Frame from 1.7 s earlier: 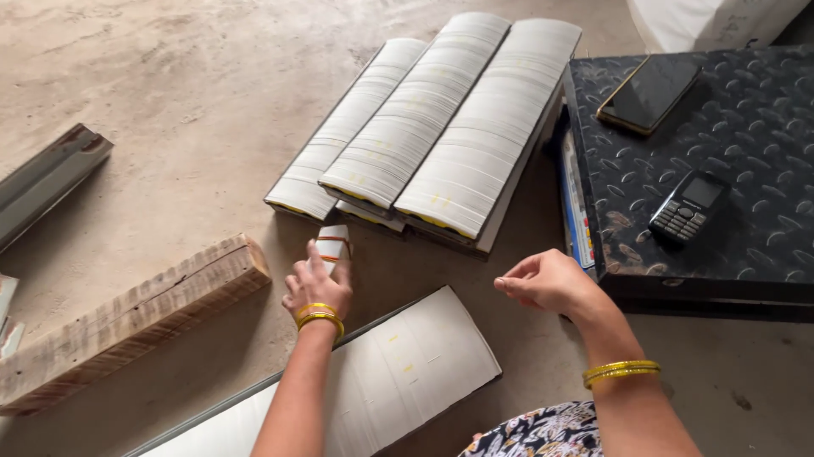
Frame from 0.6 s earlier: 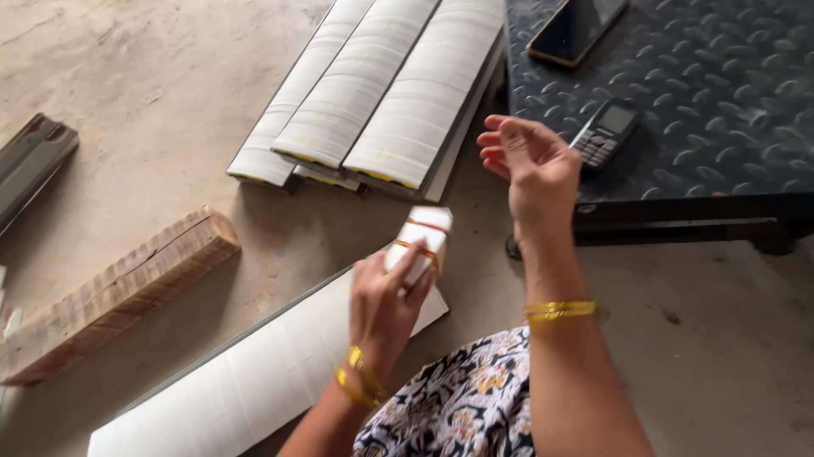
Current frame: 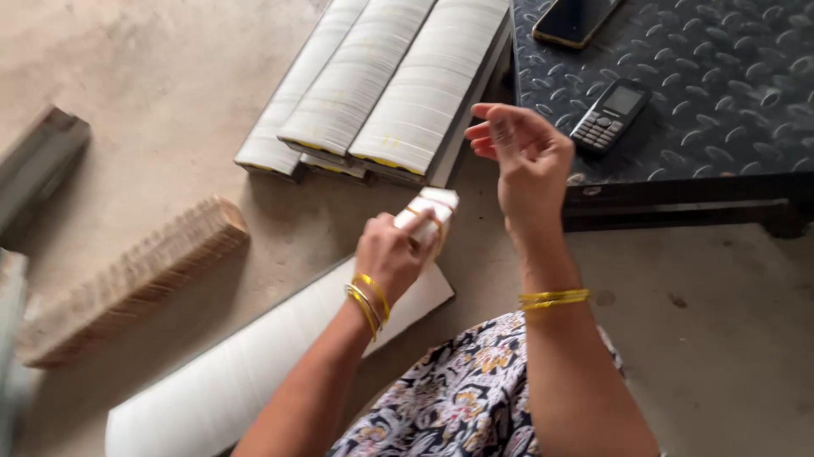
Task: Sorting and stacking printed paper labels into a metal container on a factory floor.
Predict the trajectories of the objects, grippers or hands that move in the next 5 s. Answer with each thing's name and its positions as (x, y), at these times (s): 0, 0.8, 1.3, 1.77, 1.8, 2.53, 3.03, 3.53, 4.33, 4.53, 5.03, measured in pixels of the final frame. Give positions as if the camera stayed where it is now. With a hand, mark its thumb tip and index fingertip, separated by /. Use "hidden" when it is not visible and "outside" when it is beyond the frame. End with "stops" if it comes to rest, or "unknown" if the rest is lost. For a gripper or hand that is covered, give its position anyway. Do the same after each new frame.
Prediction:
rubber-banded bundle of paper labels: (426, 222) (400, 225) (391, 222) (301, 250) stops
metal tray filled with labels: (267, 366) (267, 366) (267, 366) (282, 370) (282, 370) (216, 371) (255, 379) (314, 355) (337, 262) stops
metal tray filled with labels, several yellow marks: (360, 74) (360, 74) (360, 74) (360, 74) (360, 74) (360, 74) (360, 74) (360, 74) (360, 74) (349, 77) (336, 64)
metal tray filled with labels, two yellow ticks: (430, 83) (430, 83) (430, 83) (430, 83) (430, 83) (430, 83) (430, 83) (430, 83) (430, 83) (430, 83) (410, 71)
left hand: (437, 237)/(433, 211) (409, 250)/(394, 219) (392, 246)/(379, 220) (138, 379)/(128, 367) (125, 407)/(113, 403) outside (143, 438)/(130, 453) (225, 409)/(211, 414) (279, 158)/(271, 158) (286, 135)/(289, 138) (306, 129)/(294, 130)
right hand: (497, 111)/(484, 109) (495, 109)/(479, 113) (454, 176)/(445, 181) (425, 272)/(448, 249) (426, 273)/(449, 251) (420, 273)/(434, 236) (422, 285)/(441, 238) (447, 266)/(479, 238) (400, 254)/(421, 214) (384, 258)/(402, 216) (419, 170)/(463, 171)

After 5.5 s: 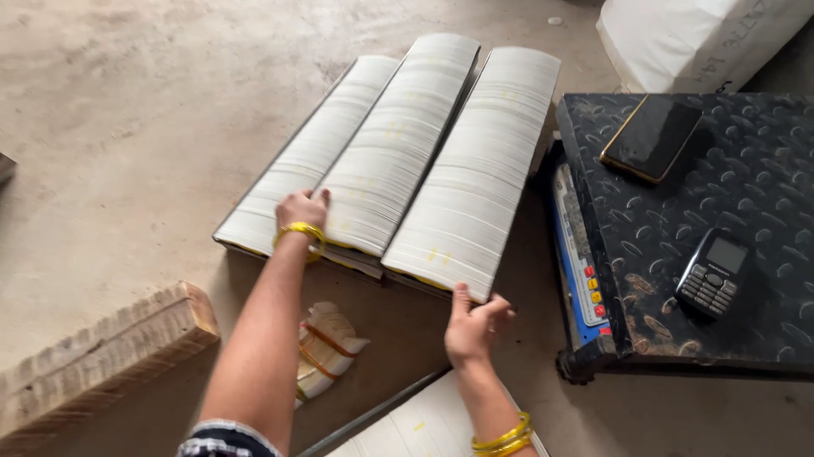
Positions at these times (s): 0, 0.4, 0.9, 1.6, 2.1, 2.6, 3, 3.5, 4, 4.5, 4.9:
metal tray filled with labels, several yellow marks: (397, 142) (398, 146) (398, 146) (392, 152) (390, 161) (380, 167) (390, 162) (385, 166) (388, 173) (396, 177) (414, 174)
metal tray filled with labels, two yellow ticks: (476, 171) (485, 176) (485, 176) (480, 185) (481, 189) (472, 195) (481, 190) (486, 184) (491, 185) (484, 186) (498, 190)
metal tray filled with labels: (352, 264) (352, 264) (347, 264) (348, 268) (360, 280) (351, 286) (373, 291) stops
metal tray filled with labels: (439, 291) (439, 291) (446, 301) (448, 306) (458, 312) (447, 317) hidden hidden hidden hidden hidden
left hand: (328, 185)/(318, 196) (292, 224)/(304, 236) (318, 266)/(309, 253) (326, 276)/(318, 264) (325, 283)/(324, 273) (293, 261)/(308, 263) (299, 255)/(313, 260) (291, 267)/(314, 272) (293, 278)/(319, 283) (326, 275)/(323, 247) (344, 255)/(350, 247)
right hand: (465, 286)/(490, 296) (502, 312)/(508, 294) (487, 317)/(486, 293) (485, 315)/(505, 293) (533, 302)/(517, 300) (530, 291)/(526, 287) (519, 248)/(519, 234) (517, 227)/(522, 215) (524, 229)/(525, 217) (514, 262)/(516, 267) (527, 282)/(542, 281)

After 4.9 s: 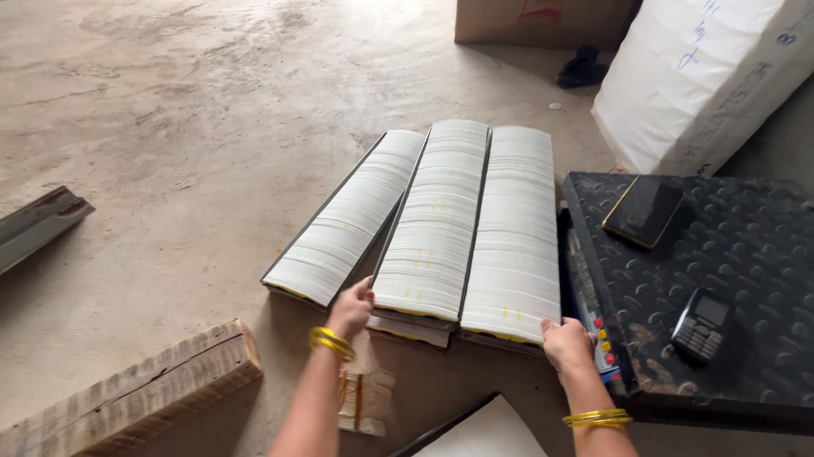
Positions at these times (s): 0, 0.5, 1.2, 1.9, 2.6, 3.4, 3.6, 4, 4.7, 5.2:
metal tray filled with labels: (481, 434) (481, 434) (481, 434) (481, 434) outside outside outside outside outside outside
metal tray filled with labels, two yellow ticks: (514, 235) (503, 224) (509, 222) (505, 261) stops
wooden block: (134, 394) (134, 394) (134, 394) (134, 394) (173, 372) outside outside outside stops
left hand: (371, 289)/(376, 282) (384, 238)/(370, 246) (400, 238)/(372, 240) outside outside outside outside outside outside outside
right hand: (545, 319)/(557, 320) (436, 335)/(452, 301) (439, 338)/(449, 303) (480, 366)/(486, 341) (205, 407)/(158, 341) outside outside (304, 456)/(308, 402) (494, 426)/(522, 409) (319, 333)/(361, 327)

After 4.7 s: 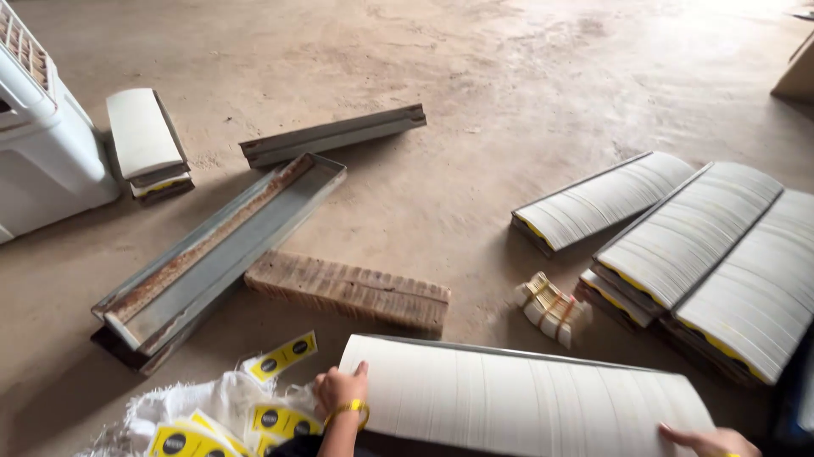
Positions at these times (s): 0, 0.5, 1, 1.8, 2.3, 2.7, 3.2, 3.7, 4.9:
metal tray filled with labels: (521, 400) (420, 303) (380, 268) (476, 197) (499, 185) stops
left hand: (366, 364)/(341, 375) (270, 317)/(255, 340) (273, 310)/(267, 328) (405, 214)/(407, 233) (441, 358)/(432, 345) (360, 451)/(323, 403) outside/(403, 421) (402, 402)/(386, 369) (543, 403)/(535, 398)
right hand: (663, 424)/(697, 435) (570, 257)/(594, 274) (490, 199)/(508, 198) (490, 296)/(487, 274) unknown

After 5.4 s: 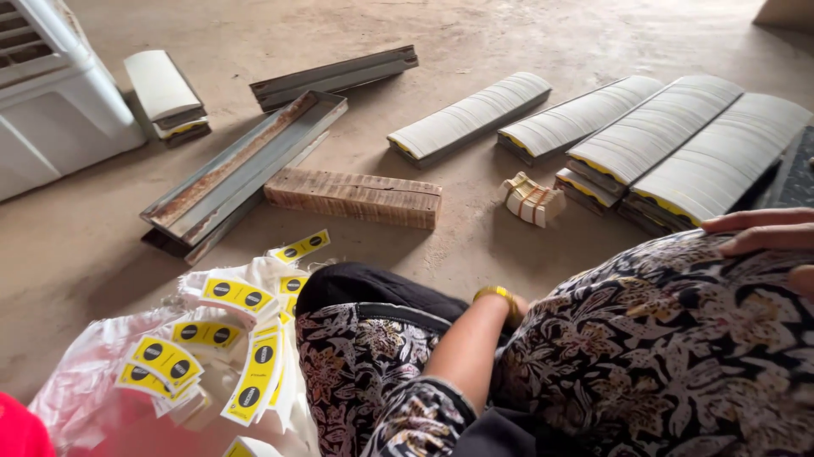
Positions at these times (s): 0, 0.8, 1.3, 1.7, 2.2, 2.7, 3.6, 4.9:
wooden block: (354, 198) (354, 198) (358, 208) (400, 217) (537, 237) (506, 200) stops
empty rusty metal tray: (246, 168) (255, 183) (246, 190) (274, 164) (438, 223) (457, 237) (489, 236) (483, 250)
left hand: (528, 315)/(518, 313) (284, 224)/(273, 211) (255, 206)/(252, 201) (273, 182)/(280, 178) (399, 249)/(405, 242) (409, 257)/(416, 254) (462, 285)/(460, 271) (229, 320)/(268, 301)

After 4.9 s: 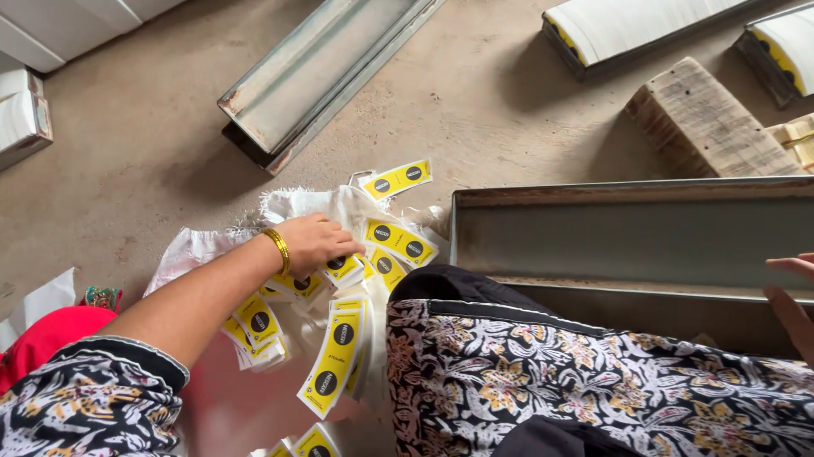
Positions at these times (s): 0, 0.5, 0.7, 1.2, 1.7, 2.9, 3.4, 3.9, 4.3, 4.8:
small stack of yellow printed labels: (341, 265) (337, 275) (323, 253) (519, 363) (626, 391) outside outside outside outside outside
left hand: (317, 270)/(360, 251) (319, 266)/(353, 260) (315, 264)/(333, 231) (495, 350)/(532, 322) (557, 390)/(615, 342) outside outside outside outside outside
right hand: (764, 284)/(773, 273) (741, 296)/(744, 279) (740, 284)/(740, 271) (557, 373)/(519, 312) (627, 441)/(648, 357) outside outside outside outside outside

